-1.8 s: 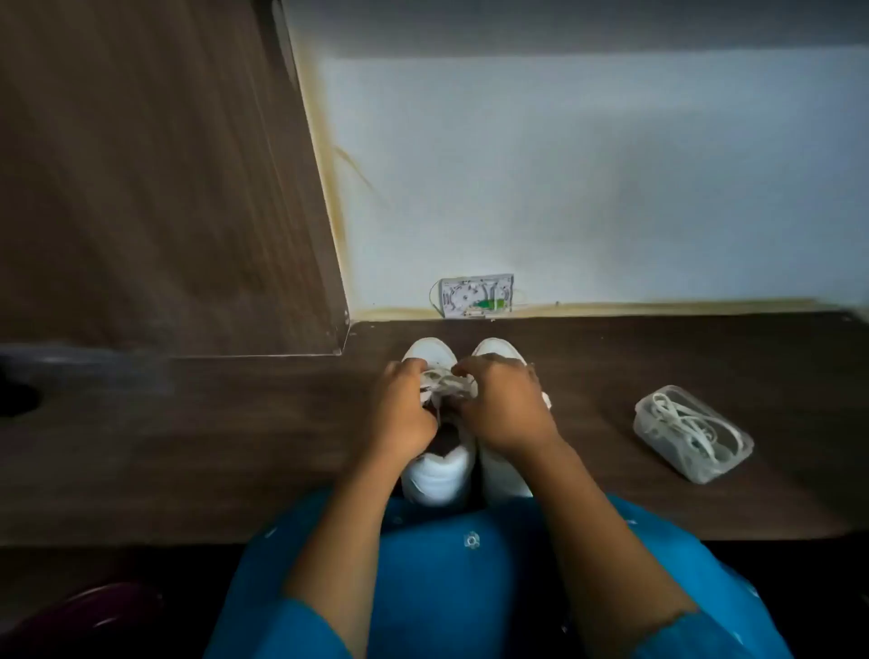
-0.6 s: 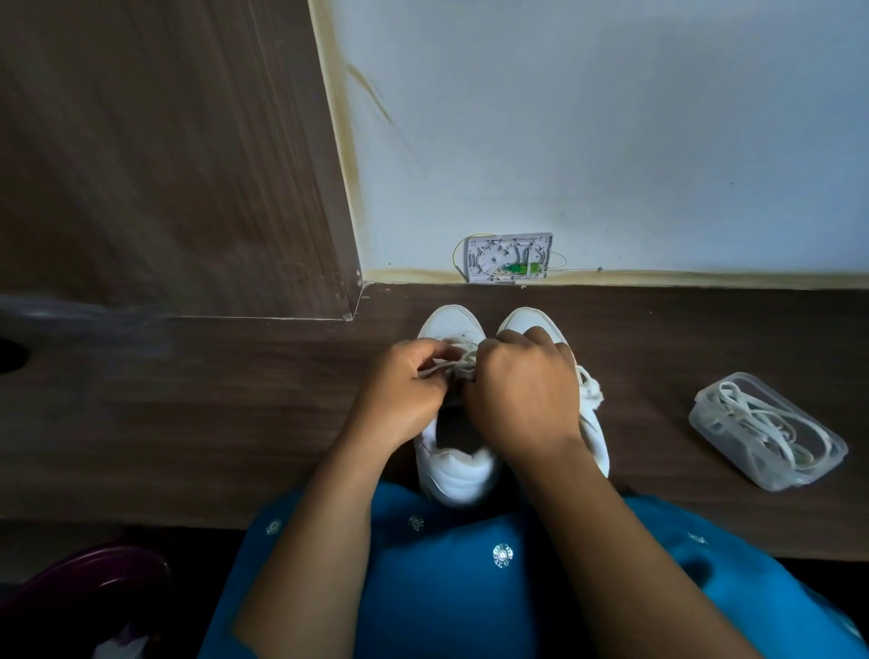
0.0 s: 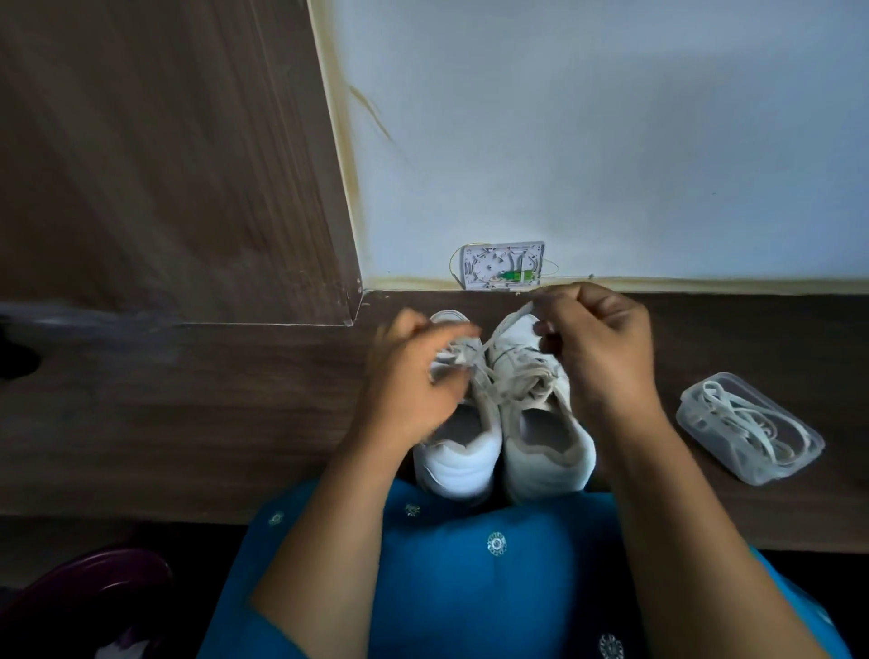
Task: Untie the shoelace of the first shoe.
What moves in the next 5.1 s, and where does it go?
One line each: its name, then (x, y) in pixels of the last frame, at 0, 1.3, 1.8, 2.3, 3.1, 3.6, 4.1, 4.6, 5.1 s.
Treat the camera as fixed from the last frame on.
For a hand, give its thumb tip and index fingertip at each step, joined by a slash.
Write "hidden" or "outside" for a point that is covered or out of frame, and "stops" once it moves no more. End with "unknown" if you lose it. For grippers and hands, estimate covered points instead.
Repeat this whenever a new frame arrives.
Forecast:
white shoelace: (475, 348) (457, 364) (457, 371) (461, 365) (462, 369) (465, 376) (465, 381) (457, 378) (466, 363)
left hand: (460, 365)/(479, 334) (441, 372)/(456, 361) (440, 374)/(458, 343) (443, 368)/(454, 361) (445, 360)/(447, 363) (440, 368)/(438, 371) (453, 387)/(446, 389) (424, 360)/(435, 361) (422, 350)/(439, 343)
right hand: (530, 297)/(534, 323) (473, 362)/(453, 355) (460, 373)/(454, 372) (466, 355)/(464, 353) (465, 358)/(461, 355) (483, 367)/(469, 371) (478, 360)/(463, 360) (462, 364)/(453, 364) (561, 310)/(542, 298)

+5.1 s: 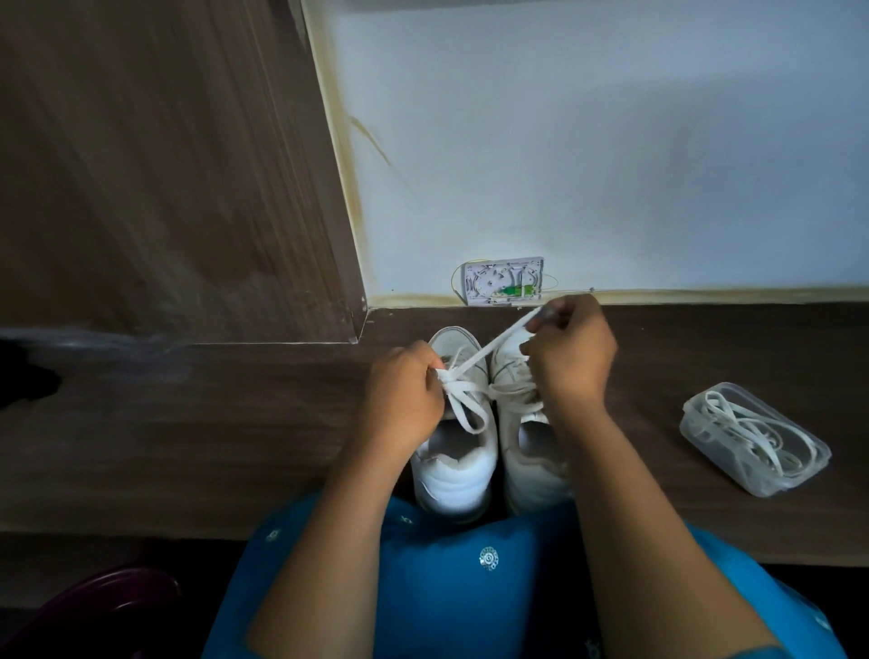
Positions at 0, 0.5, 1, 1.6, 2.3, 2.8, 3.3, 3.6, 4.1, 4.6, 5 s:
white shoelace: (464, 378) (455, 387) (448, 392) (451, 394) (449, 381) (456, 382) (456, 387) (451, 379) (447, 374) (430, 365) (453, 388)
left hand: (421, 366)/(438, 358) (418, 378)/(437, 356) (422, 375)/(441, 354) (431, 386)/(442, 363) (368, 344)/(364, 344) (441, 395)/(456, 378) (436, 382)/(443, 377) (432, 386)/(444, 382) (434, 375)/(437, 368) (387, 350)/(399, 364) (312, 346)/(341, 348)
right hand: (555, 324)/(537, 313) (499, 341)/(493, 314) (452, 372)/(439, 374) (467, 380)/(446, 371) (544, 320)/(546, 298) (462, 387)/(447, 373) (453, 386)/(443, 377) (456, 383)/(440, 373) (457, 382)/(452, 380) (455, 371)/(463, 371) (617, 282)/(589, 298)

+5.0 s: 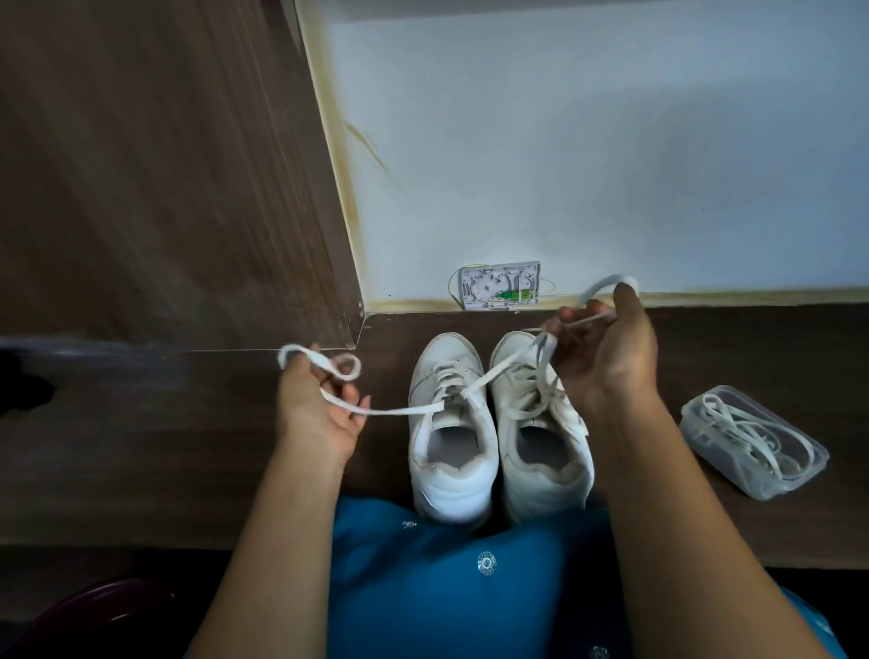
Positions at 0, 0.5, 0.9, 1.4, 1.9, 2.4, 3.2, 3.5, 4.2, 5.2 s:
white shoelace: (451, 394) (450, 388) (436, 399) (440, 389) (430, 395) (432, 380) (422, 362) (434, 372) (430, 356) (441, 380)
left hand: (308, 353)/(338, 355) (428, 378)/(440, 390) (435, 403)/(435, 402) (417, 392)/(429, 386) (419, 389)/(425, 367) (421, 358)/(430, 363) (420, 327)/(428, 330) (424, 368)/(432, 371) (410, 344)/(420, 350) (426, 388)/(439, 361)
right hand: (614, 286)/(586, 303) (541, 338)/(547, 332) (442, 385)/(430, 390) (446, 388)/(438, 379) (442, 390)/(426, 390) (431, 381)/(442, 374) (411, 372)/(433, 387) (417, 319)/(436, 343) (423, 317)/(427, 329) (444, 371)/(454, 377)

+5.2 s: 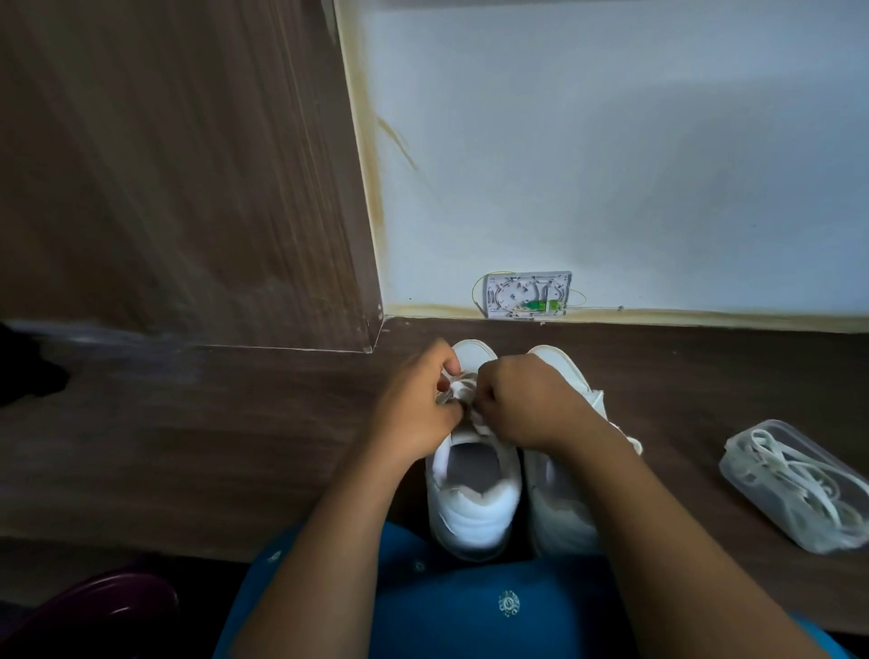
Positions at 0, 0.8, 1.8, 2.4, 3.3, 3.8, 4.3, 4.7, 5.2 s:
white shoelace: (466, 397) (489, 397) (504, 371) (507, 369) (466, 386) (500, 386) (447, 389) (473, 377) (480, 374)
left hand: (449, 404)/(465, 376) (484, 366)/(491, 370) (496, 387)/(506, 393) (507, 345)/(517, 346) (460, 396)/(468, 348) (481, 404)/(470, 363) (438, 420)/(446, 386) (458, 396)/(471, 390) (470, 375)/(483, 364)
right hand: (469, 387)/(479, 393) (496, 388)/(499, 398) (508, 347)/(515, 353) (496, 334)/(503, 355) (477, 394)/(478, 396) (564, 355)/(589, 334) (469, 409)/(463, 412) (495, 377)/(479, 365) (473, 372)/(486, 393)

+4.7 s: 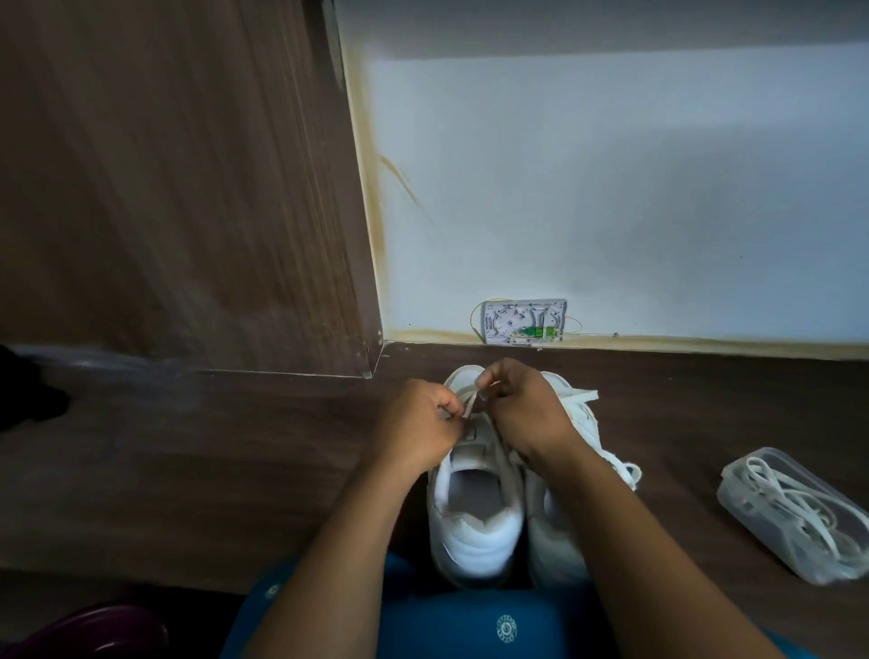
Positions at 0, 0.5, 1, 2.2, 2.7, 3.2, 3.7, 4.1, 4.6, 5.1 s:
white shoelace: (471, 404) (479, 401) (481, 378) (487, 377) (492, 387) (483, 414) (489, 404) (490, 404) (469, 417) (476, 400)
left hand: (456, 422)/(470, 417) (468, 402)/(481, 391) (463, 371)/(476, 383) (467, 381)/(479, 391) (467, 426)/(486, 399) (460, 428)/(473, 425) (470, 427)/(481, 426) (477, 415)/(492, 406) (461, 392)/(480, 391) (492, 436)/(498, 413)
right hand: (493, 404)/(477, 392) (471, 399)/(484, 420) (492, 399)/(481, 376) (493, 356)/(488, 354) (514, 335)/(508, 349) (475, 426)/(479, 407) (497, 400)/(495, 383) (489, 417)/(491, 391) (493, 407)/(497, 420) (480, 350)/(481, 367)

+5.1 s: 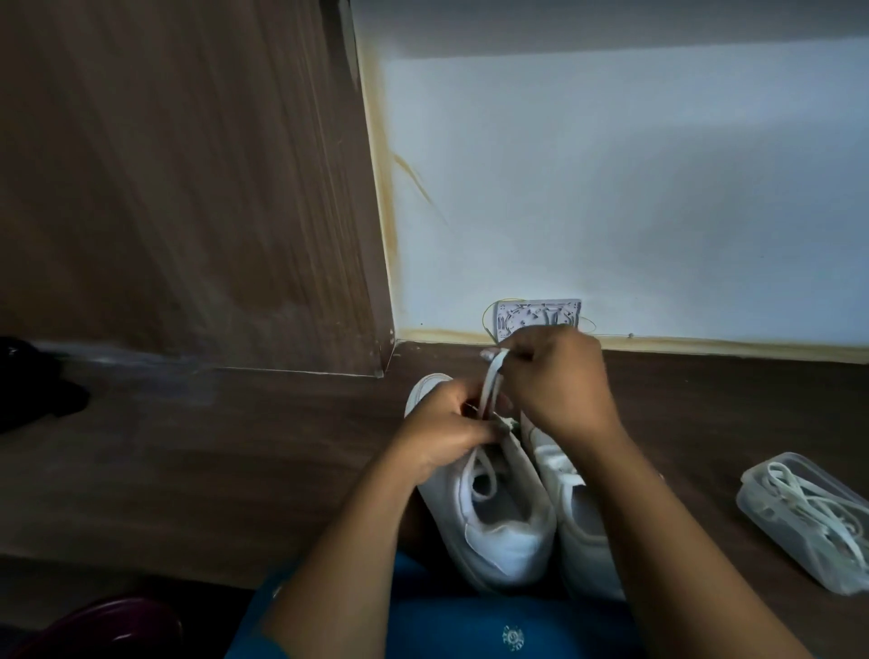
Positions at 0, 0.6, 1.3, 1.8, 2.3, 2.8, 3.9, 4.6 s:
white sneaker: (481, 478) (487, 478) (469, 475) (478, 478) (495, 478) stops
white shoelace: (490, 401) (473, 414) (454, 394) (475, 420) (476, 422) (485, 437) (492, 438) (507, 406)
left hand: (506, 437)/(512, 414) (483, 385)/(493, 379) (456, 367)/(461, 347) (474, 426)/(500, 410) (435, 403)/(428, 377) (489, 422)/(482, 426) (491, 416)/(493, 413) (506, 412)/(525, 402)
right hand: (494, 350)/(496, 368) (491, 396)/(494, 408) (462, 385)/(488, 411) (478, 433)/(479, 402) (527, 427)/(520, 417) (496, 409)/(505, 409) (508, 395)/(495, 382) (517, 372)/(497, 352)

